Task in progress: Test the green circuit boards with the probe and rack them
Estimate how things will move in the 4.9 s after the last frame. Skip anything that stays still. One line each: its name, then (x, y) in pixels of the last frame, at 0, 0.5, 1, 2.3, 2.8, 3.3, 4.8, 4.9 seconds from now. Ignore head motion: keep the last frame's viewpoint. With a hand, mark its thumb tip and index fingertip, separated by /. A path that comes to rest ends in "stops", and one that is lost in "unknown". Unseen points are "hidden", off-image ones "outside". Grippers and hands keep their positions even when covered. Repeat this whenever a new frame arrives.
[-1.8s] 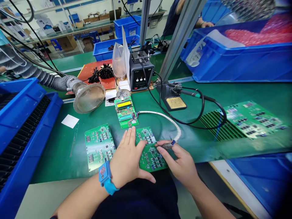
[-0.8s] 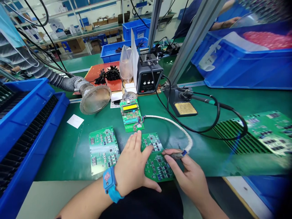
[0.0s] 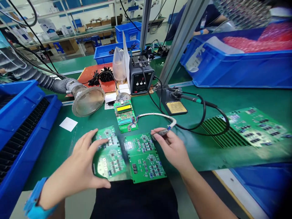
test probe with white cable: (163, 132) (157, 132) (155, 131) (155, 132) (155, 132) (156, 131) (165, 153) (166, 152)
green circuit board: (109, 155) (99, 154) stops
left hand: (110, 181)/(108, 142) (154, 184)/(154, 162) (153, 181)/(152, 162) (150, 178)/(150, 166) (154, 183)/(151, 168) (156, 183)/(153, 174) stops
right hand: (156, 134)/(154, 132) (150, 133)/(149, 131) (149, 133)/(148, 131) (148, 133)/(148, 132) (148, 133)/(148, 132) (149, 133)/(148, 132) (158, 153)/(157, 152) (158, 152)/(157, 153)

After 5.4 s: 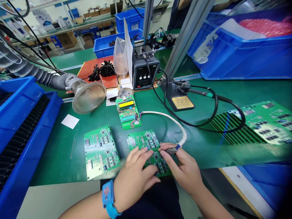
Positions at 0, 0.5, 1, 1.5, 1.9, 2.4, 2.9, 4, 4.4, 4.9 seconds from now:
test probe with white cable: (171, 150) (171, 150) (171, 150) (172, 150) (177, 149) (161, 128) stops
green circuit board: (148, 154) (148, 154) (148, 154) (148, 154) (148, 155) (102, 150) stops
left hand: (159, 179)/(156, 171) (164, 185)/(146, 140) (160, 192)/(144, 138) (159, 190)/(144, 138) (158, 192)/(144, 137) (115, 180)/(105, 134) (153, 176)/(157, 170) (153, 178)/(157, 170) (153, 178)/(153, 164) (155, 178)/(150, 169)
right hand: (163, 151)/(160, 149) (163, 150)/(161, 149) (163, 151)/(161, 149) (163, 151)/(161, 149) (166, 148)/(163, 145) (153, 129)/(152, 127) (151, 130)/(150, 129) stops

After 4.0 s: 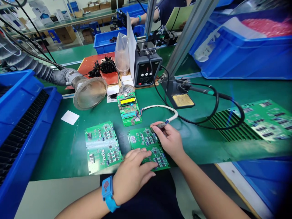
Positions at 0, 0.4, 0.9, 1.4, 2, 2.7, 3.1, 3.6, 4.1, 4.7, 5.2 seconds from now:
test probe with white cable: (161, 125) (161, 125) (161, 126) (161, 126) (172, 140) (171, 145) (170, 146) (171, 145) (171, 145) (170, 145) (177, 140)
left hand: (154, 173)/(157, 165) (153, 173)/(154, 159) (155, 173)/(151, 164) (157, 174)/(154, 160) (154, 172)/(154, 160) (155, 171)/(154, 160) (160, 177)/(154, 159) (160, 181)/(148, 132) (159, 181)/(148, 133) (157, 179)/(148, 133) (157, 185)/(148, 134)
right hand: (154, 126)/(152, 126) (153, 126)/(152, 126) (153, 126)/(152, 126) (153, 127)/(152, 126) (162, 140)/(160, 137) (161, 146)/(160, 145) (163, 147)/(160, 146) (163, 147)/(160, 145) (162, 147)/(160, 145) (162, 146)/(159, 144) (168, 137)/(164, 135)

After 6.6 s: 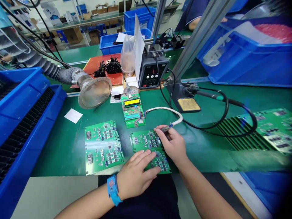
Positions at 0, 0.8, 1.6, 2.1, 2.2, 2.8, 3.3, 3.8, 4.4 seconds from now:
test probe with white cable: (165, 129) (165, 129) (166, 129) (174, 139) (177, 147) (174, 152) stops
left hand: (154, 175)/(160, 169) (148, 169)/(153, 169) (149, 170)/(153, 166) (155, 174)/(153, 166) (155, 174)/(153, 166) (155, 173)/(153, 165) (159, 174)/(153, 163) (154, 144)/(160, 135) (152, 149)/(156, 134)
right hand: (157, 130)/(156, 129) (158, 130)/(156, 129) (157, 130)/(156, 129) (165, 139)/(162, 136) (166, 146)/(164, 143) (165, 151)/(164, 151) stops

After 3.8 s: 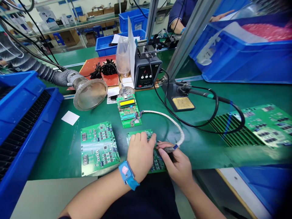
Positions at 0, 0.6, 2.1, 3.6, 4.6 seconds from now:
test probe with white cable: (169, 149) (169, 149) (159, 129) (154, 131) (154, 131)
green circuit board: (146, 151) (146, 151) (100, 146) stops
left hand: (150, 143)/(155, 134) (147, 147)/(151, 133) (99, 169)/(96, 126) (147, 172)/(149, 164) (149, 174)/(148, 158)
right hand: (161, 149)/(159, 148) (161, 149)/(159, 148) (152, 130)/(151, 128) (149, 132)/(148, 130) (149, 132)/(148, 130)

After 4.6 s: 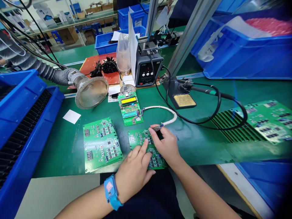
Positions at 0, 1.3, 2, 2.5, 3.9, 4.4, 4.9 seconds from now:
test probe with white cable: (156, 128) (168, 147) (167, 149) (168, 148) (166, 148) (178, 137) (161, 128)
green circuit board: (147, 150) (147, 150) (147, 150) (147, 150) (147, 150) (149, 152) (101, 141)
left hand: (152, 171)/(151, 155) (156, 174)/(151, 146) (158, 170)/(150, 145) (156, 172)/(147, 152) (144, 166)/(144, 150) (153, 176)/(151, 160) (97, 161)/(101, 148)
right hand: (151, 129)/(150, 128) (160, 147)/(159, 145) (159, 148)/(157, 147) (159, 148)/(158, 147) (158, 147)/(157, 146) (169, 135)/(167, 132) (154, 128)/(153, 126)

